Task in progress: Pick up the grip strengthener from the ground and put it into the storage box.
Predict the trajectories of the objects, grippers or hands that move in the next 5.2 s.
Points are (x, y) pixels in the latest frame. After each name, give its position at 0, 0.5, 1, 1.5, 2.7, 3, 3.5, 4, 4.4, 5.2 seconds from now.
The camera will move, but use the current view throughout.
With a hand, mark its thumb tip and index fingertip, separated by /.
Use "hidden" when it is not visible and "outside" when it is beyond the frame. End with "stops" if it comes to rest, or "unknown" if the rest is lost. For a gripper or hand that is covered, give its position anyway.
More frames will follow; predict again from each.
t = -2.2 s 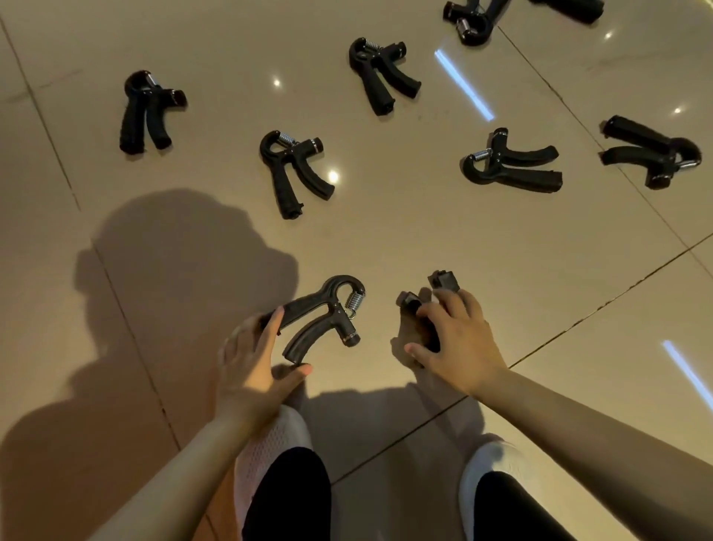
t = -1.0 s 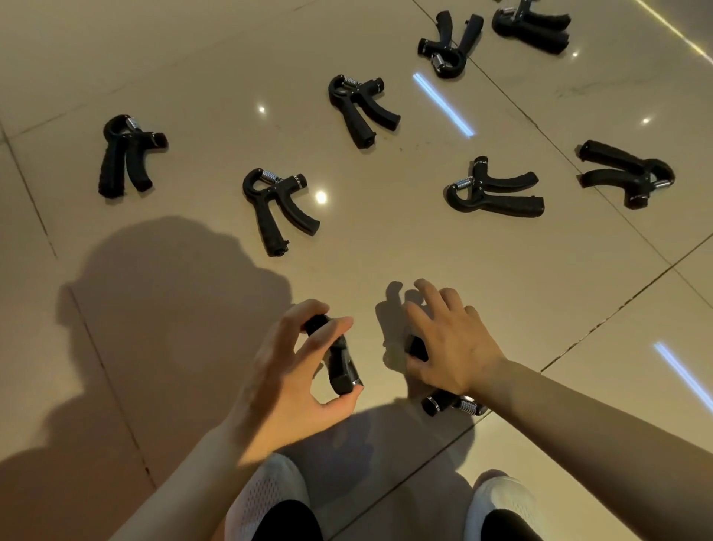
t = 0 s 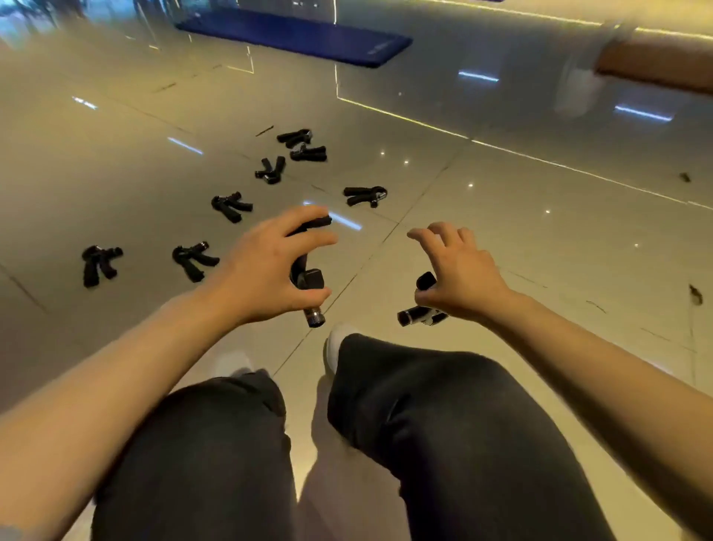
black grip strengthener: (306, 271) outside outside outside hidden hidden outside outside outside outside
black grip strengthener: (427, 303) outside outside outside hidden hidden outside outside outside outside
left hand: (334, 289)/(336, 234) outside outside outside unknown
right hand: (412, 291)/(408, 229) outside outside outside outside unknown

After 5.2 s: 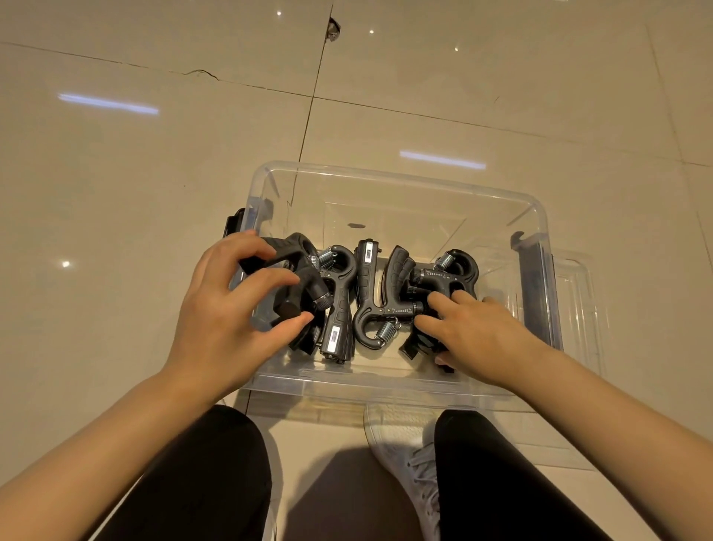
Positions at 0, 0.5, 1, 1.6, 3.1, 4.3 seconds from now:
black grip strengthener: (292, 277) (295, 277) (342, 290) (395, 271) (379, 292) (381, 297)
black grip strengthener: (446, 292) (444, 295) (457, 312) stops
left hand: (309, 308)/(290, 278) (312, 312)/(289, 282) (364, 309)/(327, 231) (327, 313)/(314, 235) (325, 321)/(313, 260) (321, 320)/(310, 279)
right hand: (429, 346)/(413, 311) (430, 335)/(409, 313) (357, 312)/(349, 264) (413, 250)/(423, 214) (382, 313)/(379, 263) (378, 319)/(358, 249)

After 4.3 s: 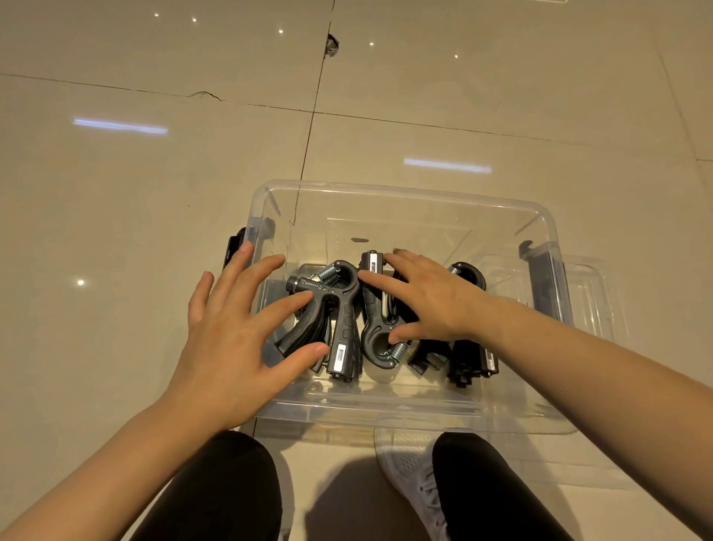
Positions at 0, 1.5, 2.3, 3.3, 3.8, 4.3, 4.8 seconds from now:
left hand: (323, 342)/(312, 298) (381, 363)/(393, 295) unknown
right hand: (384, 335)/(361, 264) (421, 363)/(418, 274) unknown

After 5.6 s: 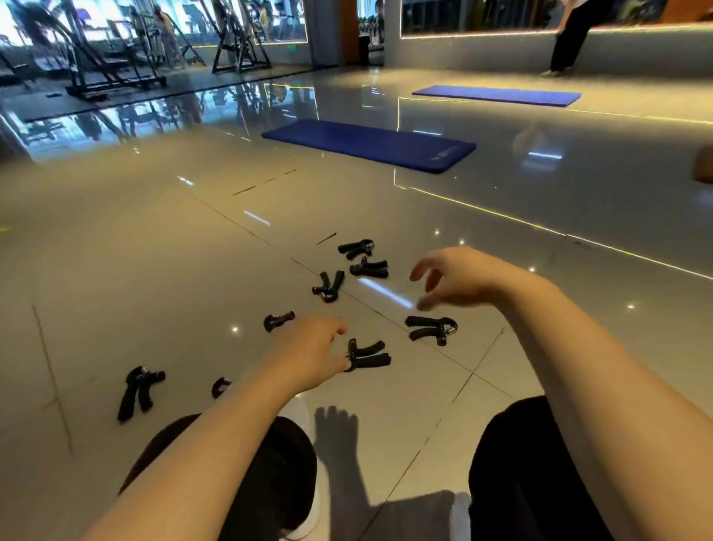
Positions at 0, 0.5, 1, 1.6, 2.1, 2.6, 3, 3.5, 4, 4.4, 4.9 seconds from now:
black grip strengthener: (363, 356) (363, 356) (363, 356) (370, 352) (370, 351) (360, 327) (348, 333) (340, 359) (331, 377) (335, 373) (343, 382)
black grip strengthener: (431, 329) (431, 329) (431, 329) (429, 331) (431, 337) (418, 332) (414, 336) (418, 357) (405, 368) (406, 361) (416, 373)
left hand: (360, 348)/(358, 319) (387, 296)/(389, 275) (389, 303)/(403, 290) (380, 356)/(385, 357) (379, 357)/(395, 343) (373, 338)/(374, 305) (361, 342)/(367, 316) (350, 378)/(363, 351) (350, 381)/(351, 372) (354, 377)/(360, 370) (362, 375)/(367, 362)
right hand: (411, 301)/(404, 276) (433, 294)/(427, 253) (431, 318)/(415, 289) (416, 347)/(412, 319) (416, 352)/(414, 328) (408, 339)/(409, 320) (407, 344)/(402, 322) (412, 367)/(404, 351) (397, 373)/(395, 364) (395, 358)/(396, 355) (407, 374)/(403, 361)

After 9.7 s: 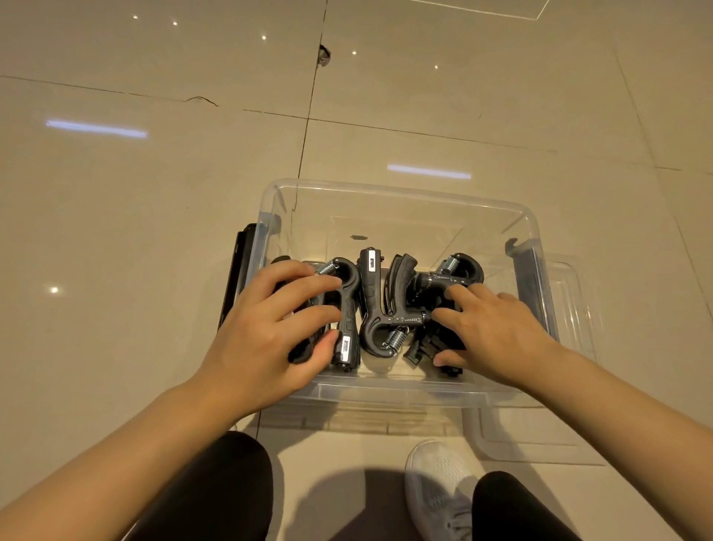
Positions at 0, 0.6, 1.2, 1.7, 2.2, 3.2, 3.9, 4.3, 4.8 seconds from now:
black grip strengthener: (303, 318) (360, 285) (387, 296) (386, 304) (390, 301) (387, 351) (387, 351) hidden hidden
left hand: (336, 320)/(337, 308) (364, 273)/(332, 179) (337, 328)/(317, 253) stops
right hand: (427, 349)/(425, 304) (342, 318)/(359, 289) (371, 285)/(399, 261) (382, 356)/(366, 261) (406, 373)/(383, 284) unknown

